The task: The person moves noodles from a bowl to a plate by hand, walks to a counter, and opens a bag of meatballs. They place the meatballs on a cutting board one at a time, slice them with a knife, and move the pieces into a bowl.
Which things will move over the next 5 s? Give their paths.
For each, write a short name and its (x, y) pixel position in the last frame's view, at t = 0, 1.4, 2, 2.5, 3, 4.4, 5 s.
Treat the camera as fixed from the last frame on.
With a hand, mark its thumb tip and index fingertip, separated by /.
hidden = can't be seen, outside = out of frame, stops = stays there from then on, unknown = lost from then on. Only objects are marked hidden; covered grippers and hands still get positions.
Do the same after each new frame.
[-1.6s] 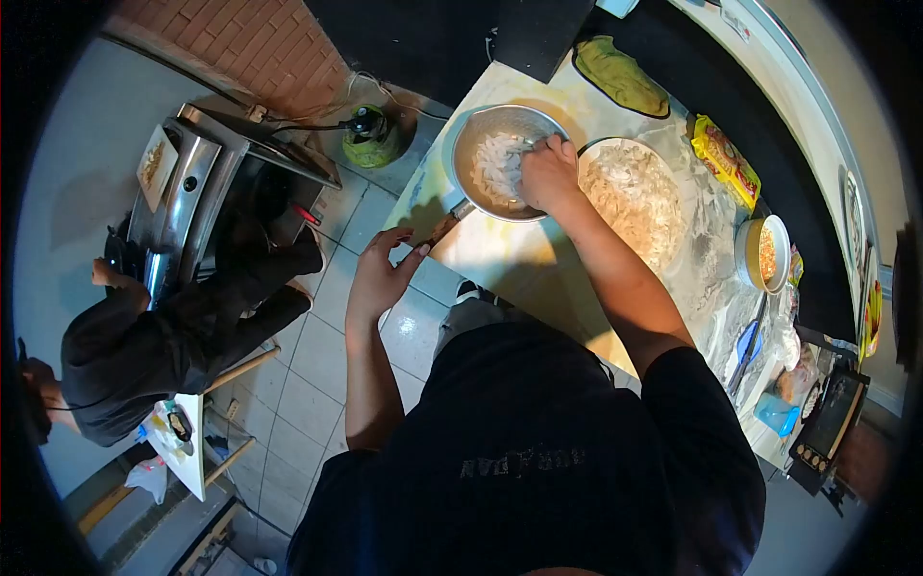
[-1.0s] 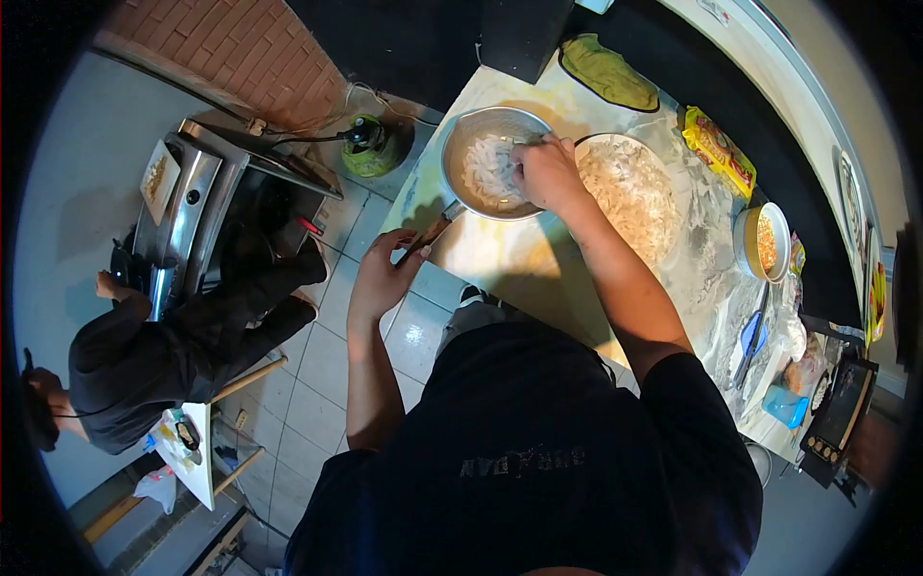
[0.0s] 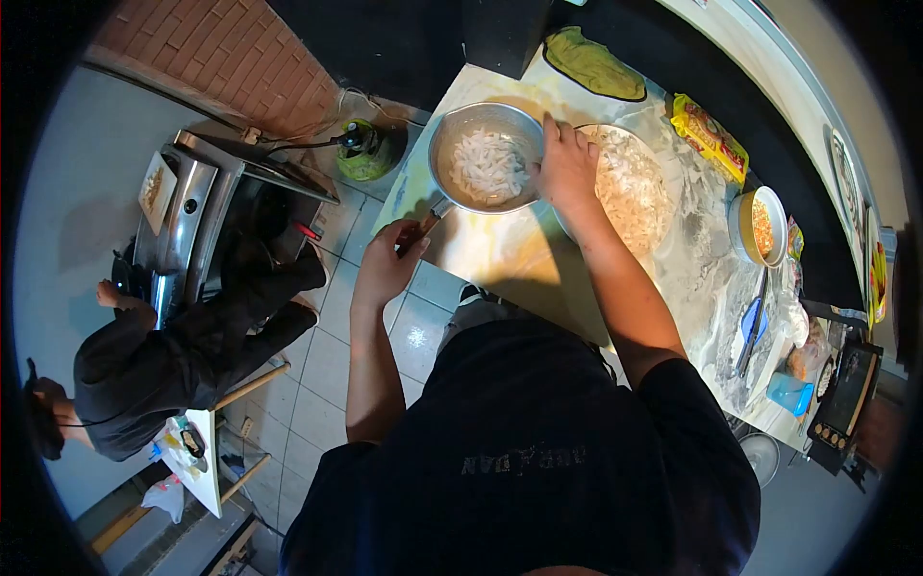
handful of white noodles: hidden hidden (508, 156) (509, 157) (486, 175) (631, 213) (638, 230)
left hand: (426, 238)/(415, 222) (424, 238)/(413, 222) (417, 238)/(409, 224) (417, 239)/(408, 224) (406, 252)/(395, 239) (482, 228)/(480, 219) (523, 259)/(523, 252)
right hand: (536, 141)/(542, 119) (516, 175)/(511, 169) (520, 158)/(517, 156) (519, 163)/(515, 153) (502, 175)/(498, 173) (629, 215)/(632, 199) (636, 231)/(647, 215)

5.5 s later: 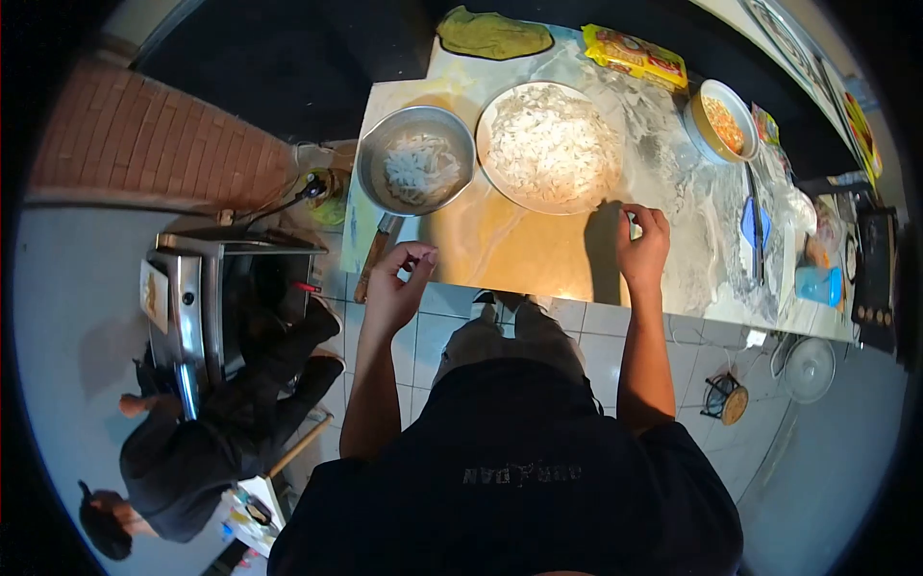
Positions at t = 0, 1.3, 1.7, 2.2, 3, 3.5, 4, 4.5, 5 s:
clear plastic bag of meatballs: (828, 233) (828, 233) (828, 233) (828, 233) (828, 233) (828, 233) (830, 227) (820, 216) (850, 238)
left hand: (432, 253)/(433, 250) (734, 449)/(736, 446) (773, 426)/(773, 424) (816, 408)/(816, 404) (856, 395)/(851, 402) (843, 287)/(842, 274) (835, 235)/(819, 230) (824, 210)/(817, 211) (854, 229)/(853, 223)
right hand: (623, 210)/(625, 202) (603, 502)/(607, 501) (637, 488)/(628, 485) (716, 463)/(701, 466) (852, 433)/(856, 418) (852, 331)/(853, 324) (855, 298)/(853, 290) (855, 289)/(853, 280) (858, 295)/(856, 287)

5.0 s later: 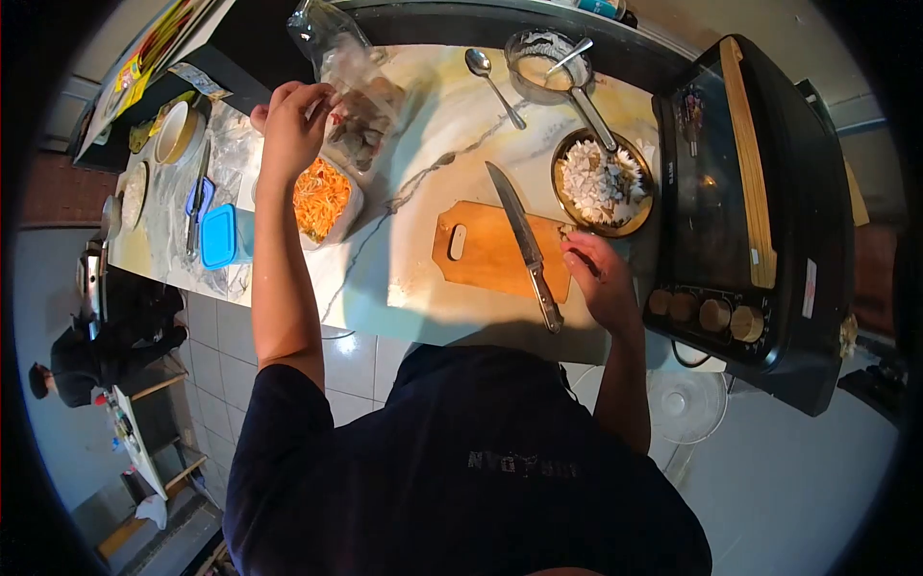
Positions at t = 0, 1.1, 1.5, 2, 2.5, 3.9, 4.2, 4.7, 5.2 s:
clear plastic bag of meatballs: (358, 118) (398, 198) (398, 195) (396, 195) (395, 199) (386, 223) (384, 226) stops
left hand: (330, 98)/(326, 89) (353, 207)/(337, 175) (364, 211)/(334, 165) (359, 202)/(340, 163) (363, 203)/(339, 167) (348, 203)/(343, 196) (345, 214)/(341, 205) (343, 226)/(344, 216) (343, 231)/(346, 221)
right hand: (569, 253)/(568, 234) (417, 220)/(430, 169) (409, 215)/(429, 165) (415, 203)/(431, 179) (412, 201)/(421, 173) (379, 205)/(382, 180) (388, 209)/(388, 191) (402, 216)/(409, 191) (400, 220)/(399, 183)

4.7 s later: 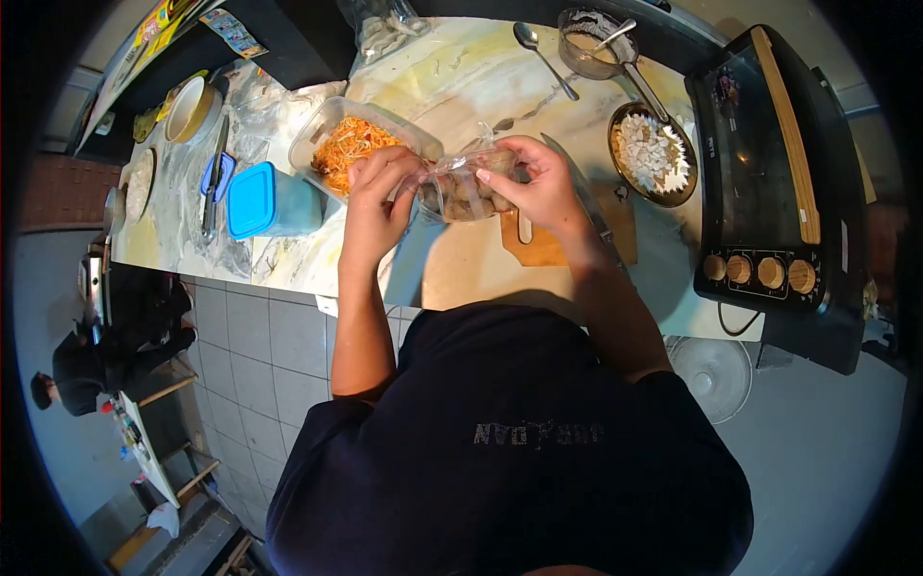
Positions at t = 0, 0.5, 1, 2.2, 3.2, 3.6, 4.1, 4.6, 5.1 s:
round brown meatball: (500, 160) (501, 156) (501, 146) (559, 216) stops
left hand: (417, 178)/(421, 165) (415, 184)/(424, 170) (413, 185)/(423, 167) (422, 178)/(419, 164) (419, 146)/(414, 138) (422, 144)/(417, 137) (419, 146)/(415, 137) (416, 149)/(412, 139) (426, 155)/(424, 146)
right hand: (480, 172)/(486, 145) (486, 171)/(486, 131) (495, 156)/(481, 135) (574, 221)/(583, 184) (482, 194)/(483, 154) (479, 202)/(473, 166) (467, 196)/(468, 168) (466, 178)/(465, 168) (481, 160)/(480, 144)

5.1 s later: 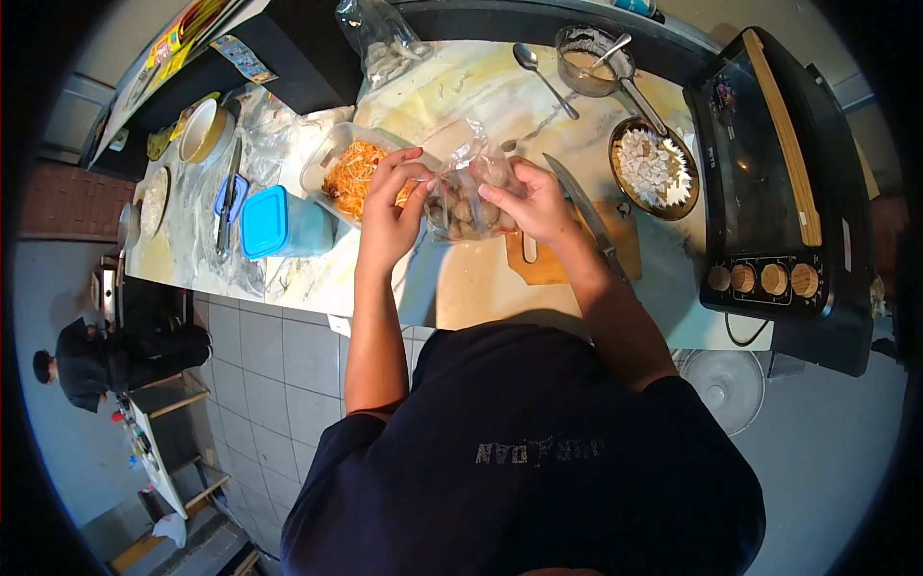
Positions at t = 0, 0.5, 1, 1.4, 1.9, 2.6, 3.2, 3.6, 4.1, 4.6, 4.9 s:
clear plastic bag of meatballs: (467, 193) (475, 199) (477, 202) (476, 204) (480, 205) (475, 184) (476, 167) stops
round brown meatball: hidden (496, 176) (495, 169) (496, 175) (505, 173) (582, 240) (599, 253) stops
large kitchen knife: (588, 219) (588, 219) (588, 219) (588, 219) (588, 219) (588, 219) (588, 219) (588, 219) (588, 219) (588, 219) (661, 293)
left hand: (430, 179)/(428, 170) (427, 197)/(429, 189) (428, 200)/(429, 192) (429, 204)/(431, 196) (430, 206)/(434, 197) (435, 152)/(429, 146) (513, 193)/(513, 178) (543, 207)/(546, 192) (570, 235)/(578, 218) (582, 311)/(590, 294) (557, 311)/(551, 302)
right hand: (483, 183)/(482, 166) (482, 195)/(483, 179) (479, 187)/(485, 154) (490, 186)/(484, 154) (502, 198)/(499, 160) (575, 253)/(591, 211) (656, 282)/(674, 262) (644, 371)/(657, 370) (589, 416)/(591, 423) (660, 373)/(664, 365) (626, 295)/(646, 276)

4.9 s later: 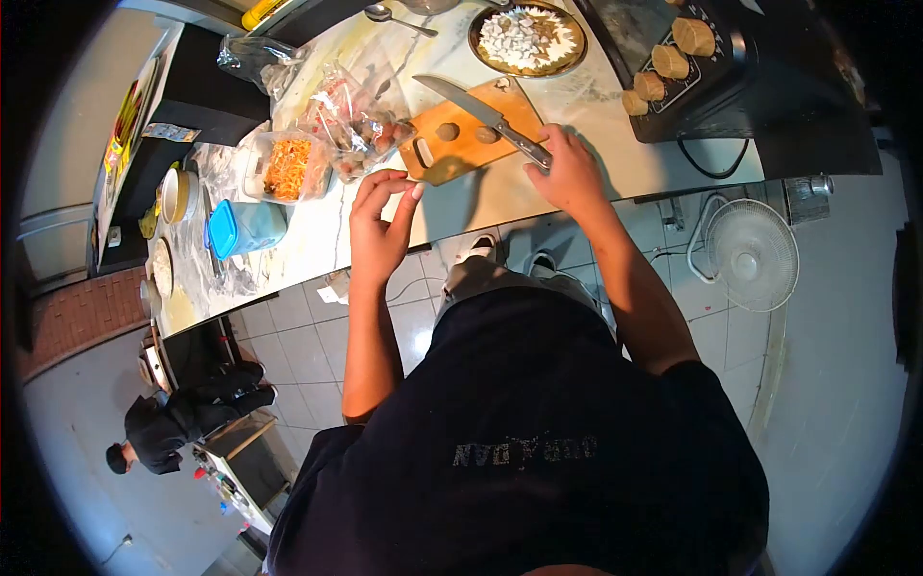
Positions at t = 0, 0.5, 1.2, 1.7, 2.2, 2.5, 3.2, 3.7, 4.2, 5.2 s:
round brown meatball: (487, 134) (487, 134) (487, 134) (487, 134) (489, 112) (490, 112) (482, 118) (480, 123) stops
large kitchen knife: (487, 118) (495, 107) (515, 124) (513, 116) (519, 123) (518, 120) (513, 118) (489, 122) stops
left hand: (418, 186)/(413, 182) (383, 177)/(381, 169) (425, 135)/(421, 127) (451, 132)/(445, 122) (485, 122)/(471, 101) (489, 124)/(476, 104) (481, 128)/(467, 110) (481, 126)/(469, 118) stops
right hand: (528, 155)/(541, 129) (527, 141)/(536, 129) (538, 155)/(551, 158) (539, 157)/(554, 157) (543, 162)/(557, 165) (545, 157)/(557, 160) (538, 150)/(551, 156) (524, 153)/(537, 161) stops

